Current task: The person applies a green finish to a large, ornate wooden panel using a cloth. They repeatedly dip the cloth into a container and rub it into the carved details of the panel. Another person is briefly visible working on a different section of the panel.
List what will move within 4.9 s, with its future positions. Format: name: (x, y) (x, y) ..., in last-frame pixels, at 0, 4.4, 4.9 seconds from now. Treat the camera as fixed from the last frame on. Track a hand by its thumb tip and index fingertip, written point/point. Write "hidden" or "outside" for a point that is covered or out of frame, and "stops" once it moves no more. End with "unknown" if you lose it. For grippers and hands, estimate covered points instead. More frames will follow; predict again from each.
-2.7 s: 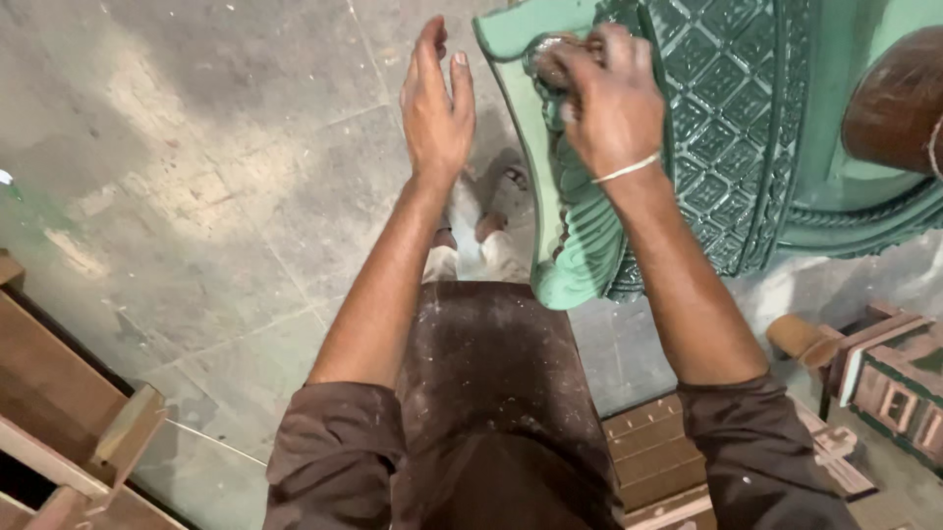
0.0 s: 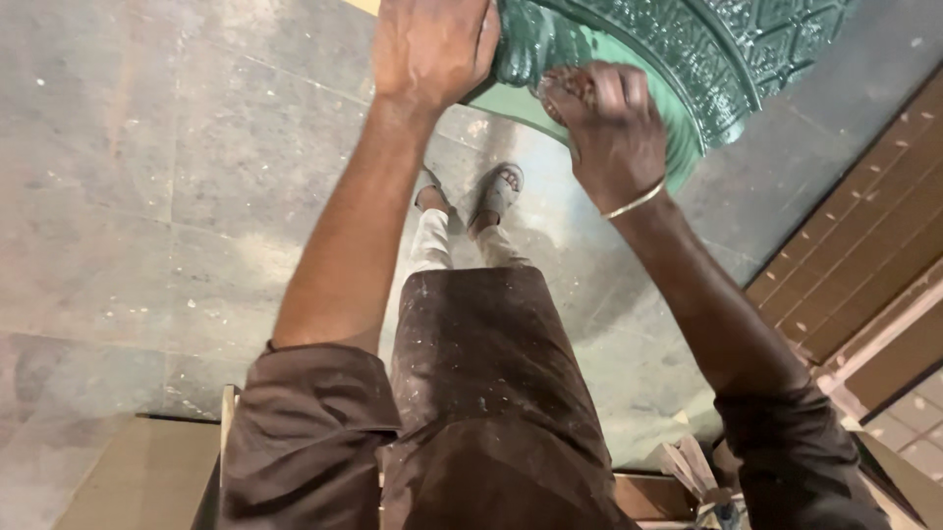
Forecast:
brown patterned cloth: (567, 88) (595, 121) (640, 73)
right hand: (579, 101)/(551, 78) (589, 133)/(588, 110) (635, 103)/(622, 85)

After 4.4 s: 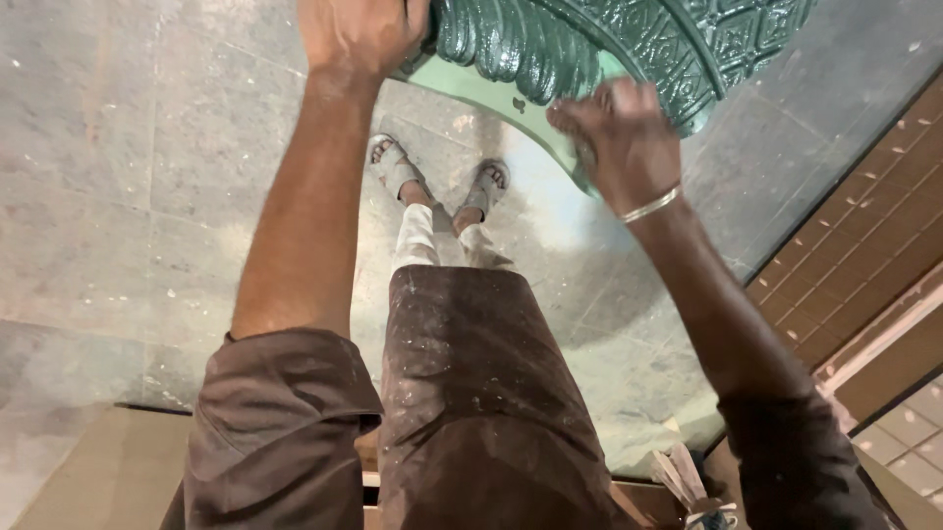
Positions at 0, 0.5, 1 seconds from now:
brown patterned cloth: (575, 118) (618, 69) (605, 63)
right hand: (569, 129)/(567, 106) (614, 99)/(600, 81) (593, 102)/(590, 80)

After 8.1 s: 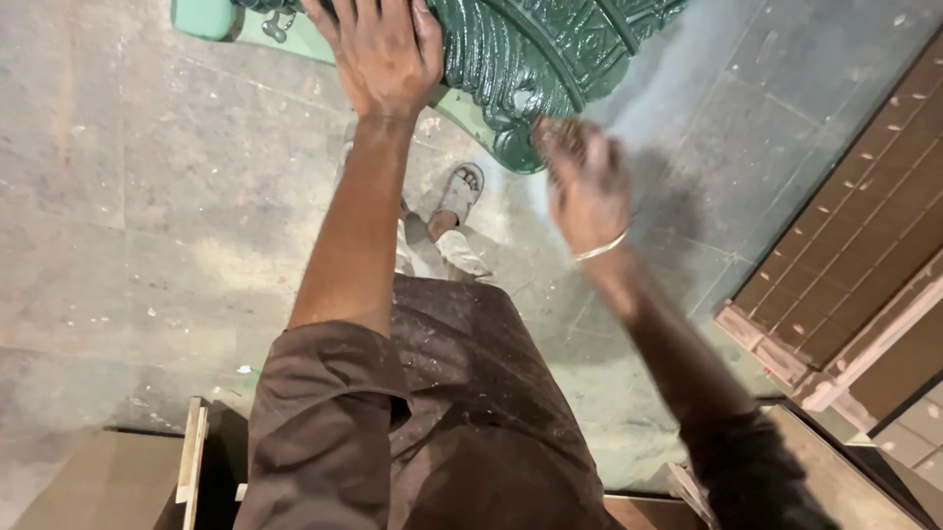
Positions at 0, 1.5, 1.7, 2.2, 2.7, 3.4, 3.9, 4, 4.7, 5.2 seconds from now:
brown patterned cloth: (557, 138) (708, 170) outside hidden hidden hidden hidden hidden hidden outside
left hand: (412, 3)/outside (442, 229)/(413, 177) (448, 225)/(420, 166) (363, 166)/(278, 82) (352, 140)/(265, 62) (343, 115)/(282, 42) (321, 123)/(293, 66) (316, 118)/(287, 59) outside unknown
right hand: (557, 164)/(543, 127) (702, 147)/(697, 95) outside unknown

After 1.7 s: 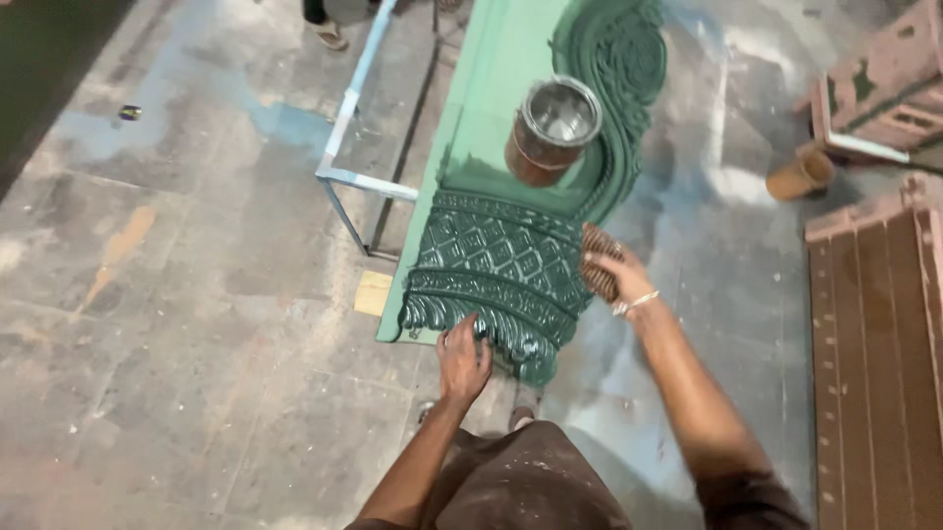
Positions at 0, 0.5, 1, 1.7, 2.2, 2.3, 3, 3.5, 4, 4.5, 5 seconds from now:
brown patterned cloth: (598, 262) (594, 109) (598, 56) (588, 71) (599, 74) (594, 74) (567, 91) (558, 103) (550, 175) (473, 193) (466, 216)
left hand: (483, 340)/(473, 313) (463, 305)/(443, 276) (461, 296)/(438, 270) (461, 287)/(445, 265) (451, 290)/(442, 272) (449, 288)/(440, 270) (543, 213)/(533, 193) (560, 191)/(550, 170) (562, 187)/(532, 161) (493, 215)/(485, 186) (478, 246)/(458, 215)
right hand: (590, 257)/(592, 235) (582, 123)/(602, 105) (598, 73)/(607, 60) (596, 75)/(603, 70) (606, 99)/(584, 71) (602, 94)/(582, 82) (570, 107)/(543, 92) (556, 97)/(554, 72) (571, 184)/(555, 144) (543, 225)/(507, 207) (511, 239)/(500, 207)

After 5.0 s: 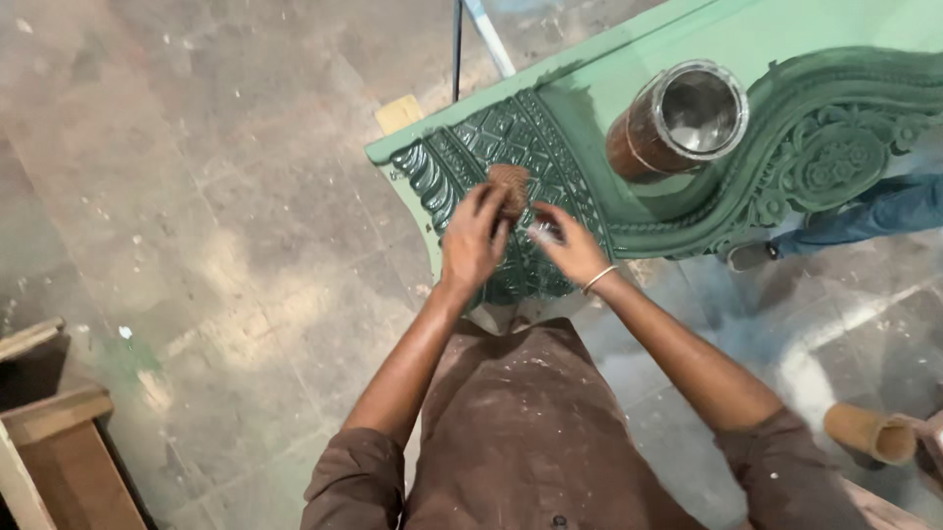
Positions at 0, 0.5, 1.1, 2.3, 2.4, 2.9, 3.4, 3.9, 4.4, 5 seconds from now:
brown patterned cloth: (507, 188) (580, 167) (549, 151) (554, 169) (557, 176) (559, 176) (566, 201) (570, 202) (570, 208) (578, 210)
left hand: (503, 221)/(502, 182) (435, 166)/(413, 137) (448, 132)/(424, 104) (446, 134)/(423, 116) (444, 132)/(422, 103) (445, 136)/(422, 115) (446, 133)/(425, 107) (447, 137)/(431, 127) (471, 160)/(451, 128) (471, 157)/(452, 130)
right hand: (532, 233)/(535, 204) (574, 165)/(591, 160) (555, 163)/(557, 141) (555, 166)/(561, 148) (562, 162)/(572, 138) (558, 184)/(568, 156) (562, 206)/(566, 188) (563, 221)/(562, 194) (566, 224)/(566, 202) (582, 210)/(588, 192)

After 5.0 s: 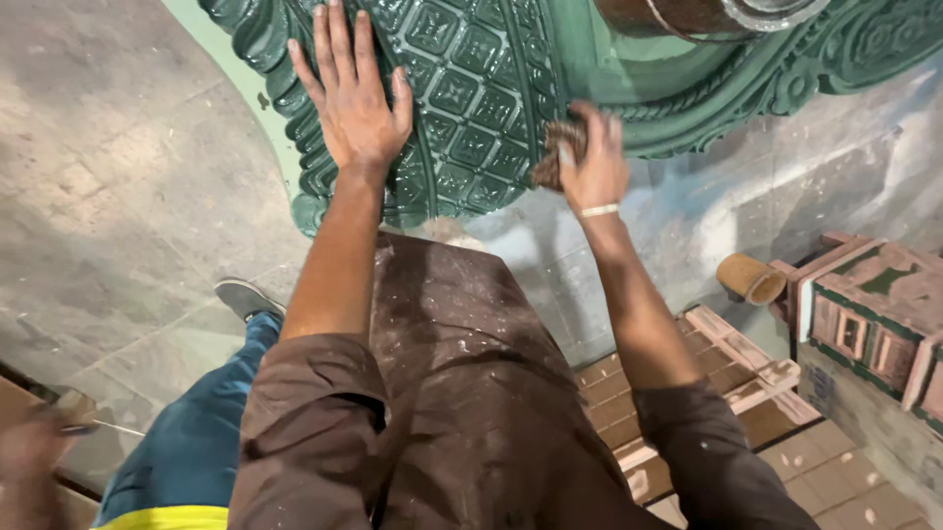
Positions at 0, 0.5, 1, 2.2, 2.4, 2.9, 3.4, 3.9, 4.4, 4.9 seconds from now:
brown patterned cloth: (558, 153) (553, 123) (544, 48) outside outside outside outside outside outside outside
right hand: (564, 155)/(576, 127) (557, 104)/(569, 81) (540, 43)/(553, 12) outside outside outside outside outside outside outside

